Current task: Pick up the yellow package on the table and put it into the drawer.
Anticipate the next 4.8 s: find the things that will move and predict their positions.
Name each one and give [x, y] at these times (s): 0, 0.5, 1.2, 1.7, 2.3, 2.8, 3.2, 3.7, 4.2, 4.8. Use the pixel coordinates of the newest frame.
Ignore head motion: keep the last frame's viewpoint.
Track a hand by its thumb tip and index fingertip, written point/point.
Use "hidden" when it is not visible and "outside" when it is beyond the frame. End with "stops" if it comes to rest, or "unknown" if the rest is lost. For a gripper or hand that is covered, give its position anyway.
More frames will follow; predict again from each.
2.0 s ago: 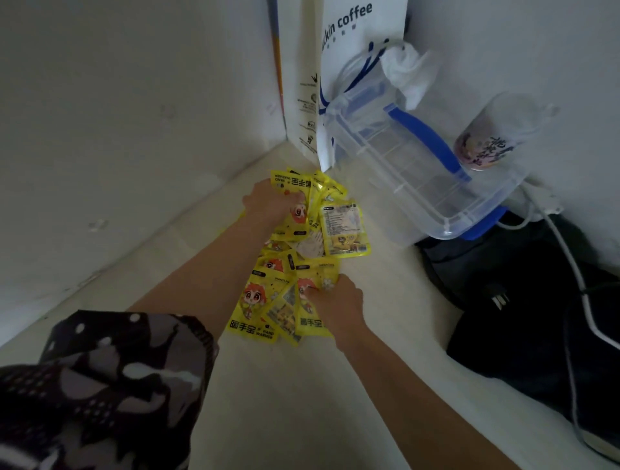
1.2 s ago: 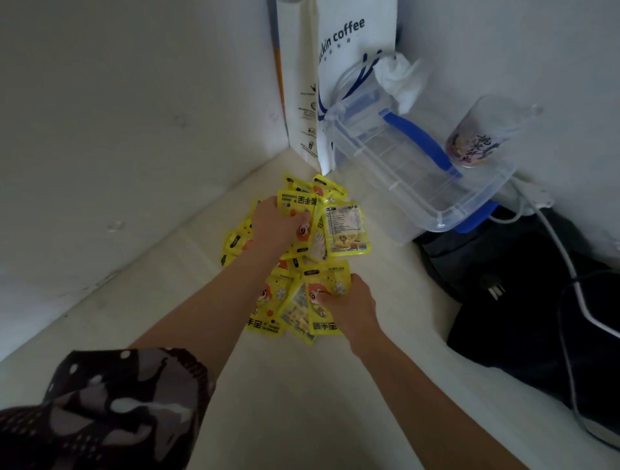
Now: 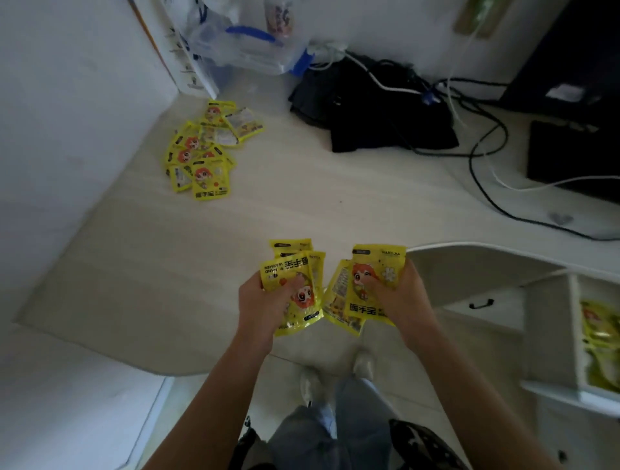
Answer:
bunch of yellow hand warmer packets: [294, 290] [426, 360] outside outside outside outside outside outside outside hidden
bunch of yellow hand warmer packets: [367, 285] [467, 362] outside outside outside [609, 388] [613, 390] [613, 390] hidden hidden
left hand: [302, 280]/[295, 273] [441, 356]/[432, 340] outside outside outside outside outside outside [542, 452]/[520, 433] [402, 407]/[389, 395]
right hand: [359, 276]/[373, 261] [504, 373]/[519, 358] outside outside outside outside outside outside [578, 406]/[554, 382] [450, 359]/[433, 339]

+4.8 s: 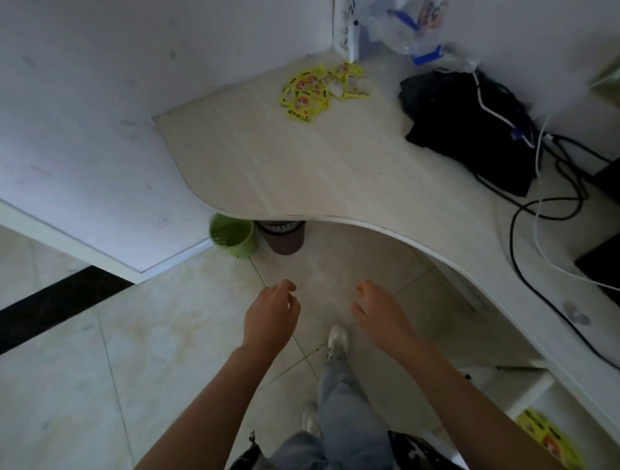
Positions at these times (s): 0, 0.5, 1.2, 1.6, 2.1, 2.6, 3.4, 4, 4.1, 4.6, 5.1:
bunch of yellow hand warmer packets: [304, 106] [304, 106] [304, 106] [304, 106] [308, 104] [302, 109] [312, 91] [313, 99] [314, 100] [311, 100] [302, 95]
bunch of yellow hand warmer packets: [355, 87] [355, 87] [355, 87] [355, 87] [357, 84] [359, 95] [351, 73] [338, 73] [337, 74] [343, 82] [348, 81]
left hand: [294, 293]/[294, 284] [295, 191]/[294, 187] [280, 118]/[281, 117] [292, 102]/[289, 101] [314, 102]/[296, 94] [306, 112]/[292, 92] [314, 88]/[311, 87] [314, 97]/[312, 90] [314, 97]/[313, 90] [310, 100]/[313, 86] [305, 93]/[298, 95]
right hand: [354, 300]/[357, 286] [345, 185]/[346, 179] [333, 118]/[337, 117] [348, 95]/[352, 96] [355, 80]/[371, 81] [354, 95]/[370, 91] [354, 68]/[357, 68] [343, 77]/[340, 62] [342, 79]/[339, 61] [347, 79]/[353, 72] [349, 76]/[359, 78]

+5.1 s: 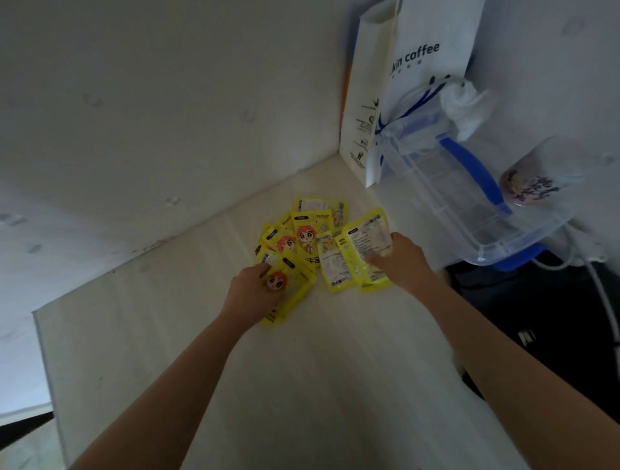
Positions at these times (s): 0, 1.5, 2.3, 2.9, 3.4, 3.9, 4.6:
bunch of yellow hand warmer packets: [285, 285] [310, 249] [309, 263] [316, 266] [301, 292] [285, 394] outside
bunch of yellow hand warmer packets: [363, 252] [358, 258] [361, 261] [368, 259] [377, 292] [384, 398] outside
left hand: [289, 289]/[277, 285] [316, 247]/[297, 241] [318, 260]/[284, 244] [330, 269]/[316, 258] [314, 298]/[301, 281] [294, 413]/[283, 388] outside
right hand: [366, 254]/[381, 248] [353, 263]/[366, 256] [351, 266]/[363, 258] [353, 261]/[359, 254] [369, 291]/[375, 279] [376, 404]/[387, 384] outside

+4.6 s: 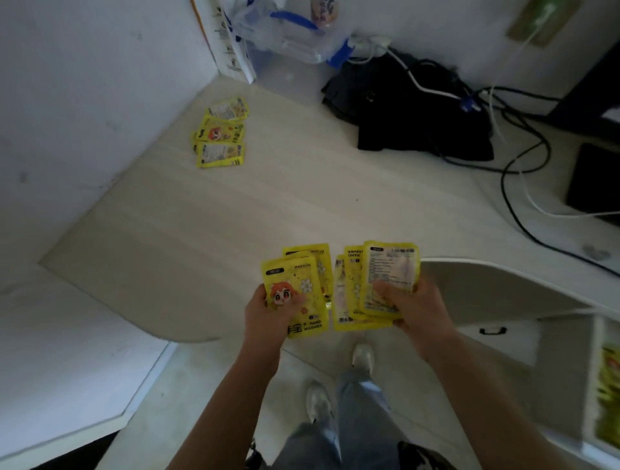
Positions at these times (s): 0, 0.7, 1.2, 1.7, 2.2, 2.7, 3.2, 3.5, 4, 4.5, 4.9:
bunch of yellow hand warmer packets: [296, 292] [520, 433] outside outside outside outside outside outside outside hidden hidden
bunch of yellow hand warmer packets: [380, 284] outside outside outside outside outside outside outside outside hidden hidden
left hand: [302, 300]/[295, 288] [535, 453]/[518, 425] outside outside outside outside/[619, 409] outside/[610, 391] outside outside/[578, 449] [454, 453]/[437, 429] [342, 376]/[330, 360]
right hand: [373, 286]/[375, 277] outside outside outside outside outside outside outside outside [497, 416]/[475, 393] [402, 339]/[390, 320]

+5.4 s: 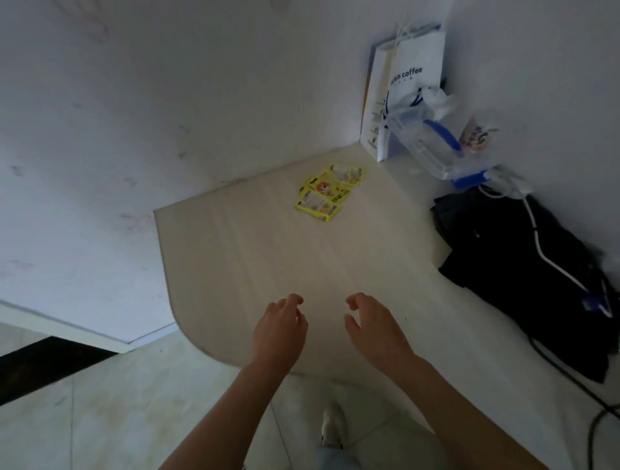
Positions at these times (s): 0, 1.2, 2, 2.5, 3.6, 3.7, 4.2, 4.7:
bunch of yellow hand warmer packets: [318, 204] [323, 204] [314, 218] [306, 224] [315, 195] stops
bunch of yellow hand warmer packets: [346, 174] [342, 169] [355, 182] [364, 183] [332, 186] [332, 186] [348, 192] [359, 197]
left hand: [300, 310]/[302, 295] [318, 195]/[323, 192] [303, 224]/[308, 207] [300, 221]/[310, 207] [313, 194]/[316, 185] [313, 195]/[315, 187] [314, 196]/[315, 185] [316, 200]/[313, 190]
right hand: [347, 311]/[347, 296] [348, 164]/[350, 162] [350, 178]/[364, 174] [359, 180]/[371, 180] [325, 184]/[343, 176] [326, 184]/[345, 175] [340, 187]/[361, 183] [352, 191]/[367, 185]

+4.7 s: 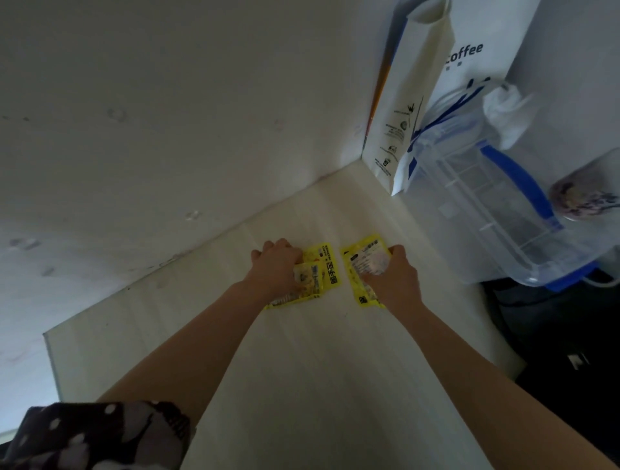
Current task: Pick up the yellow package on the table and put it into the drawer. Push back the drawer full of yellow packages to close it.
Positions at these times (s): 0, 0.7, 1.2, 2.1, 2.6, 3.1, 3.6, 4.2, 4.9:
bunch of yellow hand warmer packets: [305, 277] [287, 385] outside outside outside outside outside outside outside
bunch of yellow hand warmer packets: [370, 268] [395, 367] outside outside outside outside outside outside outside
left hand: [305, 285]/[299, 263] [297, 394]/[275, 386] outside outside outside outside outside outside outside
right hand: [361, 272]/[383, 256] [395, 372]/[408, 360] outside outside outside unknown

